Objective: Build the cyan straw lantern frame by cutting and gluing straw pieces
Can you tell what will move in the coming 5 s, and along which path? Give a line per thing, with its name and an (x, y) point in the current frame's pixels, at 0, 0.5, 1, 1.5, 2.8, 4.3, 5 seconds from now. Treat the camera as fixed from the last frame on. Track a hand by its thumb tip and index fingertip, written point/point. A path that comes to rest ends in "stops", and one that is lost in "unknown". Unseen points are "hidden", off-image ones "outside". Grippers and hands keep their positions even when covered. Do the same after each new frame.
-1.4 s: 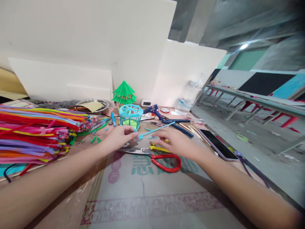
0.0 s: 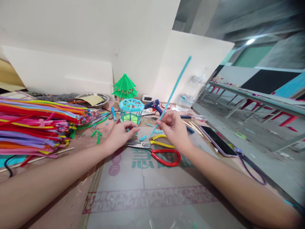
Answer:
long cyan pipe cleaner straw: (172, 94) (169, 100) (184, 89) (163, 105) hidden hidden hidden
short cyan pipe cleaner piece: hidden (134, 137) (141, 128) (144, 131) (131, 113) (133, 112) (135, 108)
left hand: (139, 128)/(138, 130) (138, 131)/(135, 134) (142, 124)/(139, 128) (144, 135)/(146, 130) (129, 111)/(130, 107) (127, 114)/(134, 109) (132, 110)/(135, 110)
right hand: (158, 122)/(162, 119) (157, 125)/(155, 127) (157, 121)/(154, 125) (148, 135)/(145, 130) (131, 116)/(132, 121) (132, 114)/(133, 119) (133, 111)/(135, 116)

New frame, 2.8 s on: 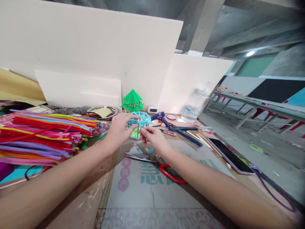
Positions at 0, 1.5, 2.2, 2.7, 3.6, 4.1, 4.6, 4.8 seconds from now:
long cyan pipe cleaner straw: hidden hidden hidden (157, 135) (159, 112) (172, 114) (164, 118) (163, 119)
short cyan pipe cleaner piece: (139, 126) (141, 125) (144, 123) (148, 140) (151, 142) (150, 143) stops
left hand: (138, 125)/(139, 121) (136, 127)/(142, 123) (141, 124)/(144, 124) (149, 140)/(147, 140) (152, 145)/(152, 148) (152, 145)/(152, 147) (150, 146)/(149, 143) (151, 146)/(149, 143)
right hand: (139, 129)/(140, 134) (141, 127)/(141, 132) (142, 126)/(144, 129) (161, 142)/(166, 144) (152, 142)/(155, 146) (152, 143)/(155, 146) (151, 145)/(151, 147) (150, 145)/(151, 147)

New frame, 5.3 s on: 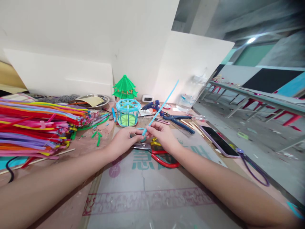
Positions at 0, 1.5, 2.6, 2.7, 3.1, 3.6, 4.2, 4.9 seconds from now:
long cyan pipe cleaner straw: (162, 107) (158, 107) (163, 99) (164, 99) (164, 100) (162, 101) (163, 99) (154, 81)
short cyan pipe cleaner piece: (142, 129) (141, 128) (141, 128) (141, 128) (141, 129) (141, 128) (141, 130) (138, 119)
left hand: (144, 137)/(146, 136) (145, 138)/(144, 141) (144, 134)/(147, 139) (144, 134)/(147, 139) (145, 135)/(146, 139) (145, 134)/(146, 139) (145, 137)/(146, 139) (141, 123)/(139, 128)
right hand: (146, 128)/(148, 132) (144, 128)/(148, 133) (143, 131)/(147, 135) (143, 131)/(147, 134) (143, 131)/(146, 135) (144, 130)/(146, 134) (143, 131)/(147, 134) (163, 153)/(150, 145)

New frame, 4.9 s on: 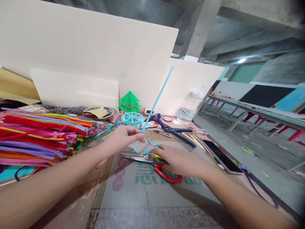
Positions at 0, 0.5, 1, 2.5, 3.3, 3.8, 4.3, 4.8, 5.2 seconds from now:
scissors with red and yellow handles: (154, 163) (158, 151) (163, 144) (160, 147) (161, 148) (158, 150) (147, 161) stops
long cyan pipe cleaner straw: (157, 99) (156, 80) (152, 96) (155, 112) (152, 108) (141, 133) stops
short cyan pipe cleaner piece: (142, 132) (137, 121) (135, 123) (139, 133) (140, 133) (135, 126) (139, 141) stops
left hand: (145, 136)/(143, 141) (139, 125)/(138, 131) (137, 127)/(136, 132) (139, 139)/(141, 143) (140, 140)/(141, 143) (137, 131)/(135, 134) (141, 144)/(140, 145) (139, 143)/(141, 139) (140, 143)/(142, 143)
right hand: (166, 166)/(153, 158) (153, 153)/(151, 149) (156, 149)/(154, 145) (155, 154)/(152, 149) (153, 154)/(152, 151) (155, 156)/(151, 146) (151, 163)/(146, 155) (156, 144)/(154, 145) (150, 144)/(150, 144)

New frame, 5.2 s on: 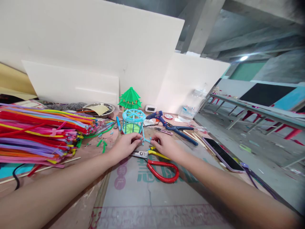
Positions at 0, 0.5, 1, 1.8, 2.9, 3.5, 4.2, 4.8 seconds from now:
long cyan pipe cleaner straw: (143, 132) (143, 132) (155, 118) (157, 113) (158, 119) (155, 119) (158, 114) (160, 116)
short cyan pipe cleaner piece: (142, 138) (142, 140) (141, 139) (144, 138) (145, 139) (146, 143) (146, 138) (145, 139)
left hand: (141, 141)/(144, 141) (140, 141)/(142, 141) (142, 140)/(143, 141) (143, 140)/(143, 141) (146, 141)/(147, 139) (147, 147)/(146, 148) (148, 145)/(148, 147) (148, 147)/(146, 150)
right hand: (152, 142)/(152, 143) (141, 135)/(148, 138) (151, 129)/(153, 132) (148, 140)/(151, 143) (147, 142)/(147, 144) (148, 141)/(148, 142) (148, 141)/(148, 142) (148, 140)/(152, 144)

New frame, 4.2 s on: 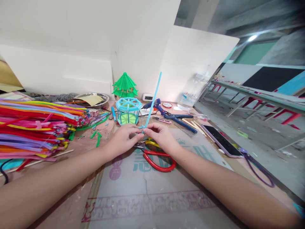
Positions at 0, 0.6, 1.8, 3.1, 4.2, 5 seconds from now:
scissors with red and yellow handles: (146, 150) (146, 150) (144, 149) (154, 131) stops
long cyan pipe cleaner straw: (153, 101) (156, 103) (149, 95) (150, 83) (155, 92) (154, 90)
short cyan pipe cleaner piece: (142, 128) (141, 128) (135, 126) (130, 116) stops
left hand: (143, 134)/(144, 136) (144, 136)/(142, 140) (138, 124)/(136, 127) (133, 119)/(133, 121) stops
right hand: (143, 130)/(144, 132) (143, 130)/(148, 133) (155, 157)/(147, 146) (149, 136)/(145, 133) stops

